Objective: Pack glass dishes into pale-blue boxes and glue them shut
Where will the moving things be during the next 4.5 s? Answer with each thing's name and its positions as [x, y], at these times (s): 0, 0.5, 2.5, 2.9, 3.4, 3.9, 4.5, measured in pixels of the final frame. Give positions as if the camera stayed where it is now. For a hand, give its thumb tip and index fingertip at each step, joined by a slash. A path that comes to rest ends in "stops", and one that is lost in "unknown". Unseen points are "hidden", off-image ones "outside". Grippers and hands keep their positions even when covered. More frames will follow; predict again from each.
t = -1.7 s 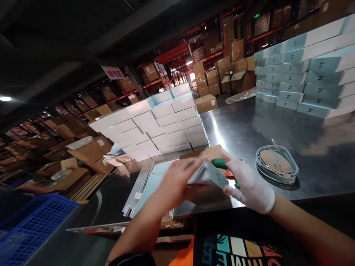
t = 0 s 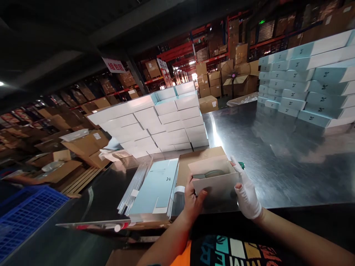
pale-blue box: [215, 183] [211, 184] [207, 183] [212, 184] [212, 187] [217, 188] [215, 189]
green glue gun: [241, 166] [241, 166] hidden [236, 171] stops
left hand: [205, 188]/[205, 188] [208, 199]/[200, 184] [193, 175]/[191, 169] [202, 185]/[200, 176] [206, 200]/[209, 188] [210, 208]/[216, 186] [206, 207]/[218, 189]
right hand: [236, 183]/[226, 162] [227, 168]/[226, 155] unknown

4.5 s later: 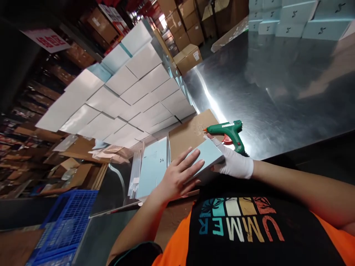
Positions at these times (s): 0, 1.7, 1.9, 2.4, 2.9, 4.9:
pale-blue box: [204, 160] [197, 164] [198, 161] [201, 170] [207, 170] [97, 60]
right hand: [210, 168]/[204, 134] [216, 169]/[210, 147] [216, 169]/[209, 149] [218, 184]/[212, 156] [219, 175]/[218, 144] [260, 136]/[260, 135]

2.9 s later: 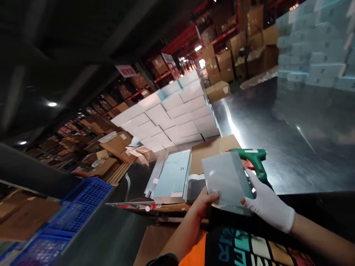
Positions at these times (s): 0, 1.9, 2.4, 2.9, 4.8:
pale-blue box: [226, 183] [168, 91] stops
pale-blue box: [173, 174] [176, 170] [191, 169] [219, 168] [216, 168]
left hand: [217, 195]/[222, 184] [172, 162]/[163, 160] unknown
right hand: [236, 192]/[238, 166] [282, 169]/[282, 168] unknown

